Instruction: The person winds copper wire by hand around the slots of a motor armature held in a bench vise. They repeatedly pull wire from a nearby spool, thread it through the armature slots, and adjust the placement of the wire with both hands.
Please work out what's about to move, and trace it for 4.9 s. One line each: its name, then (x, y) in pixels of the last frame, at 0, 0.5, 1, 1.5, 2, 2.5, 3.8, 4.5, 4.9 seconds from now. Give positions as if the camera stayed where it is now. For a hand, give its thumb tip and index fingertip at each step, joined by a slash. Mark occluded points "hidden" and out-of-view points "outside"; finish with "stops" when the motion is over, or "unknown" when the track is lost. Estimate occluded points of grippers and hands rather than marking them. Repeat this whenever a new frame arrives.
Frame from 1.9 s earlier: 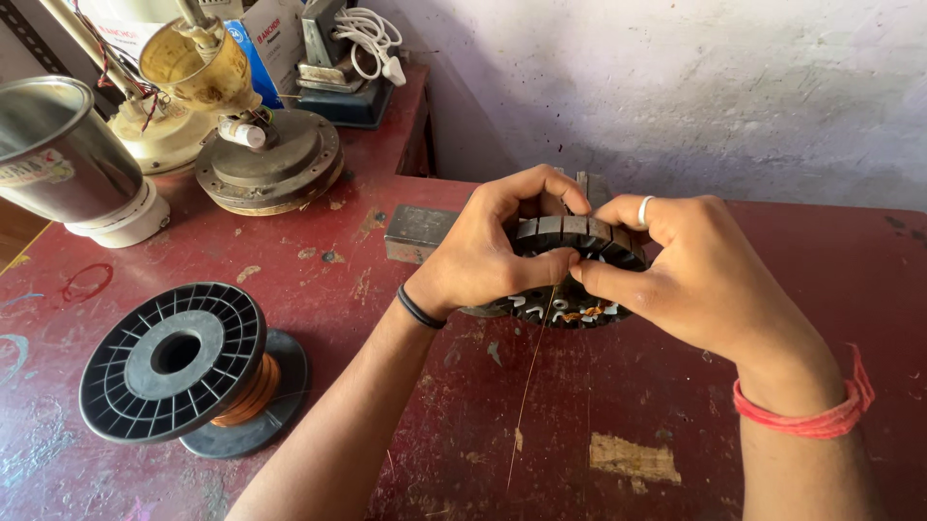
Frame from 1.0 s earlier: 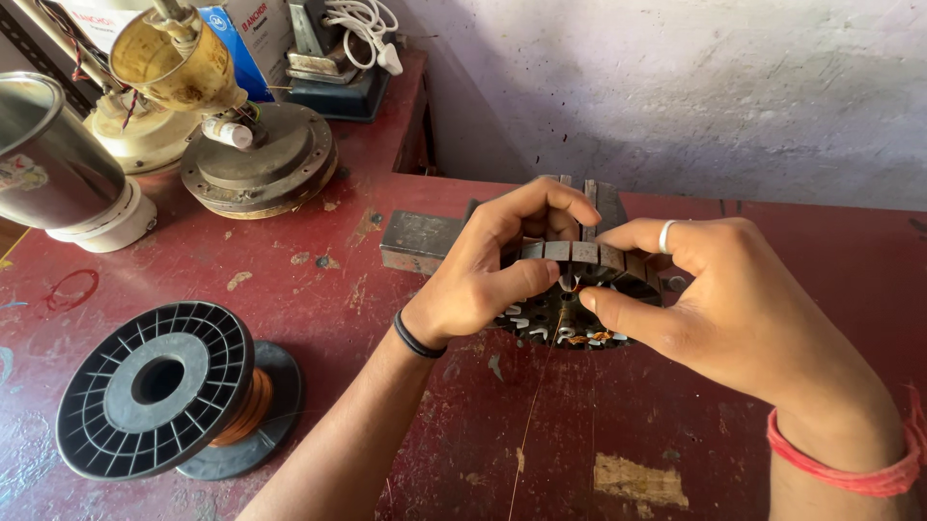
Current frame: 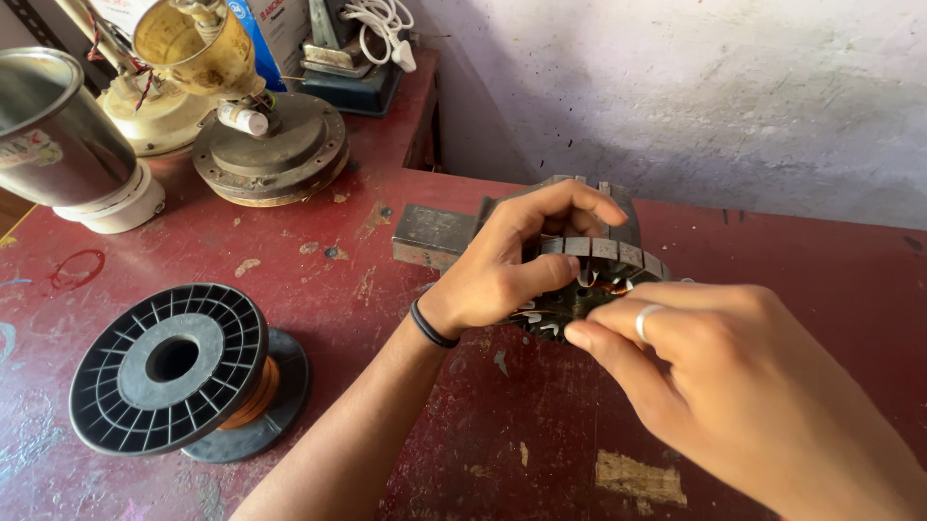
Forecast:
thin copper wire strand: (577, 318) (595, 362) (599, 361) (628, 345) (625, 317) (630, 259) (609, 242) (595, 267) (593, 281)
left hand: (566, 271)/(617, 217) (578, 299)/(630, 238) (587, 338)/(519, 350) (592, 409)/(608, 406) (602, 309)/(608, 320) (607, 237)/(596, 239) (612, 285)/(597, 233) (577, 304)/(549, 288) (569, 347)/(536, 364)
right hand: (589, 344)/(602, 338) outside outside (666, 349)/(638, 295) (659, 341)/(648, 328) (667, 294)/(661, 275) (645, 238)/(643, 207) (638, 223)/(639, 201) (632, 229)/(626, 213)

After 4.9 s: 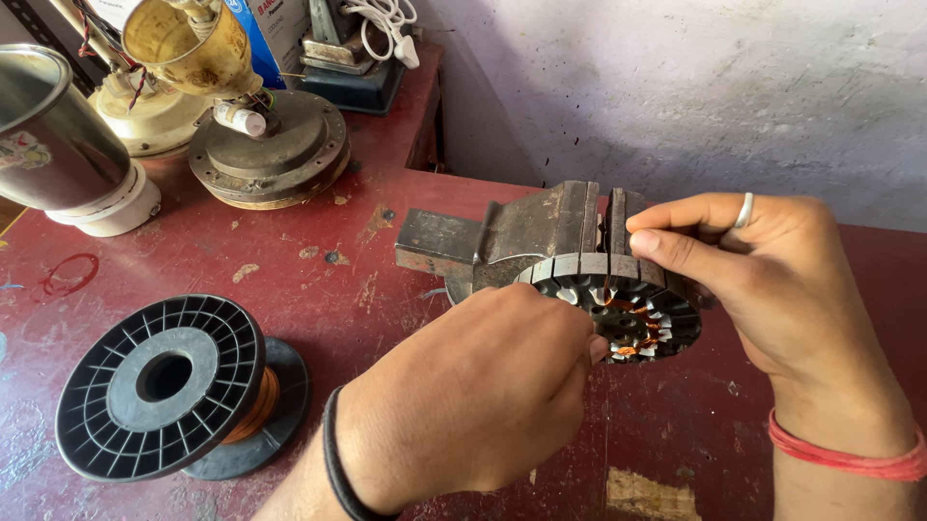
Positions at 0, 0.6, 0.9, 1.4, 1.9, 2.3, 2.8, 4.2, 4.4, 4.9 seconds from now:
thin copper wire strand: (608, 297) (606, 306) (606, 310) (608, 332) (614, 328) (610, 328) (622, 332) (636, 294) (636, 291) (634, 280)
left hand: (583, 368)/(549, 385) (550, 384)/(537, 395) (560, 395)/(537, 403) (588, 439)/(553, 437) (609, 467)/(610, 463) (583, 476)/(623, 478) (614, 511)/(611, 499) (625, 278)/(611, 345) (625, 277)/(611, 340) (631, 292)/(601, 356)
right hand: (648, 241)/(642, 223) (637, 239)/(628, 224) (632, 243)/(624, 227) (639, 250)/(623, 231) (642, 243)/(638, 232) (682, 300)/(657, 228) (625, 308)/(648, 238) (687, 327)/(664, 298) (683, 315)/(670, 288) (680, 263)/(659, 257)

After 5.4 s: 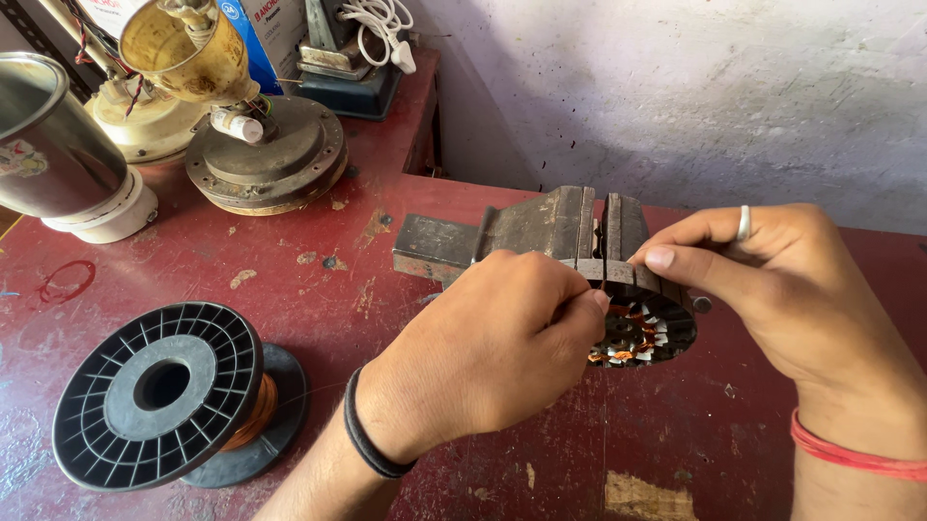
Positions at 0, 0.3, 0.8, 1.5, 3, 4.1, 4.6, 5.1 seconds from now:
thin copper wire strand: (608, 285) (605, 286) (605, 294) (603, 301) (611, 317) (624, 346) (629, 286) (636, 287)
left hand: (604, 301)/(565, 347) (595, 312)/(554, 353) (607, 333)/(560, 370) (593, 332)/(561, 363) (620, 414)/(598, 411) (615, 385)/(571, 404) (615, 294)/(575, 341) (626, 299)/(577, 347)
right hand: (663, 258)/(646, 256) (647, 248)/(632, 261) (637, 249)/(619, 249) (644, 324)/(631, 241) (626, 314)/(619, 248) (672, 339)/(665, 321) (677, 282)/(667, 270) (685, 280)/(667, 262)

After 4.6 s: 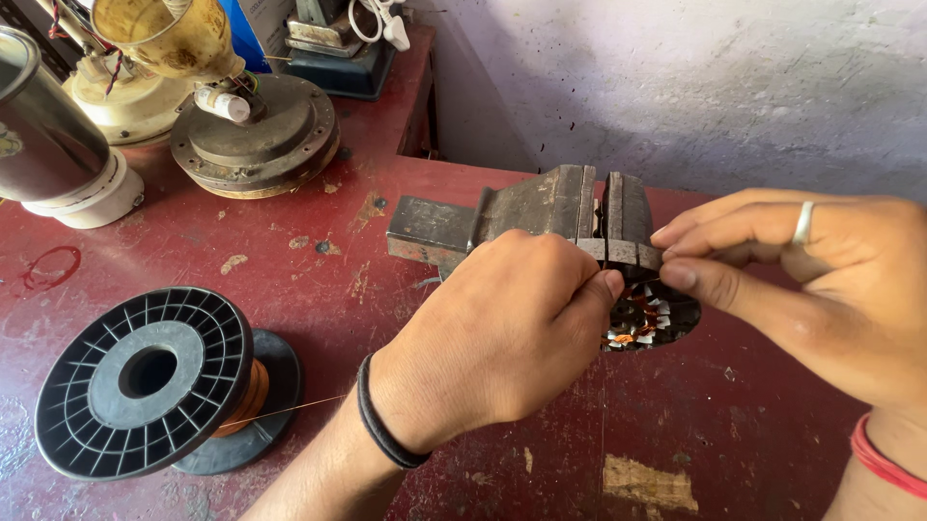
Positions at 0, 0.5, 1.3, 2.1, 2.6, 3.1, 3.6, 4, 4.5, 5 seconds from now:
black spool of copper wire: (167, 389) (167, 389) (167, 389) (167, 389) (167, 389) (167, 389) (168, 390) (187, 385) stops
thin copper wire strand: (632, 272) (638, 274) (616, 265) (615, 262) (615, 266) (608, 285) (605, 296) (608, 285) stops
left hand: (617, 281)/(574, 329) (628, 286)/(576, 335) (621, 284)/(570, 331) (621, 284)/(574, 336) (621, 275)/(584, 323) (639, 337)/(580, 357) (553, 389)/(527, 395) (611, 350)/(574, 376) (609, 330)/(555, 361) (618, 348)/(571, 374)
right hand: (680, 268)/(670, 256) (689, 267)/(670, 248) (673, 229)/(649, 235) (651, 221)/(632, 241) (646, 302)/(639, 247) (655, 274)/(634, 227) (660, 231)/(638, 218) (652, 222)/(642, 210) (647, 226)/(639, 213) (649, 294)/(644, 232)

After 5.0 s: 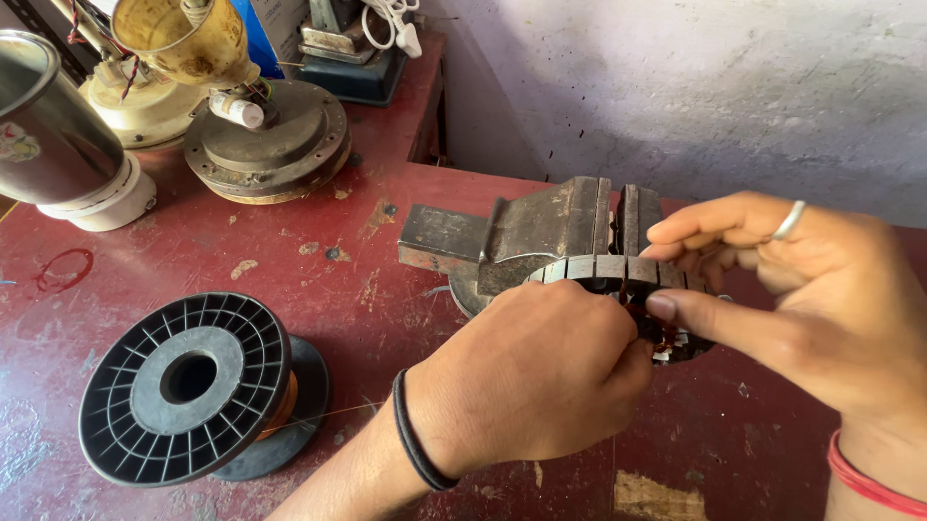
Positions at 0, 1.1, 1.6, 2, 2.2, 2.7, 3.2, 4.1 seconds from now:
thin copper wire strand: (624, 300) (621, 291) (622, 293) (624, 290) (626, 293) (626, 290) (626, 295) (636, 321)
left hand: (633, 360)/(584, 385) (628, 317)/(586, 347) (629, 323)/(593, 353) (634, 310)/(586, 347) (628, 314)/(572, 359) (649, 305)/(594, 351) (634, 323)/(590, 358) (680, 401)/(617, 417)
right hand: (663, 305)/(658, 243) (665, 318)/(657, 273) (668, 318)/(647, 261) (681, 305)/(641, 265) (682, 307)/(642, 266) (696, 347)/(654, 269) (687, 343)/(641, 274) (659, 329)/(623, 277)

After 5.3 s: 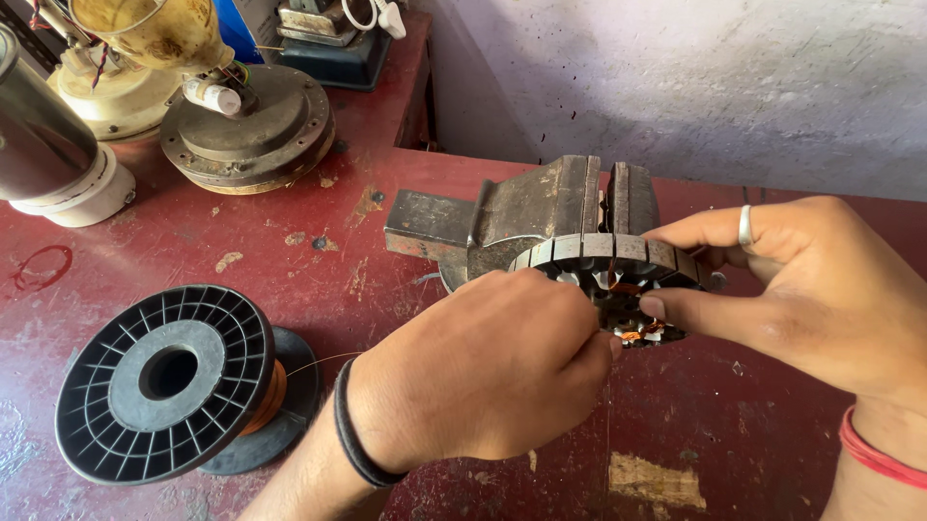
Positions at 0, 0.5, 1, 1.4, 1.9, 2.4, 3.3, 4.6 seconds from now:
round slotted motor armature: (608, 289) (605, 293) (607, 292) (608, 294) (604, 293) (603, 299) (582, 294) (586, 284)
thin copper wire strand: (608, 301) (608, 307) (615, 317) (621, 320) (614, 326) (604, 340) (560, 374) (560, 374)
left hand: (608, 346)/(559, 382) (586, 373)/(544, 399) (610, 436)/(577, 437) (611, 452)/(563, 447) (623, 469)/(566, 468) (612, 386)/(526, 400) (575, 310)/(608, 236) outside/(573, 458)
right hand: (658, 313)/(643, 258) (653, 308)/(643, 267) (643, 309)/(627, 259) (645, 305)/(631, 260) (627, 300)/(613, 254) (618, 318)/(613, 263) (591, 305)/(606, 272) (604, 289)/(604, 265)

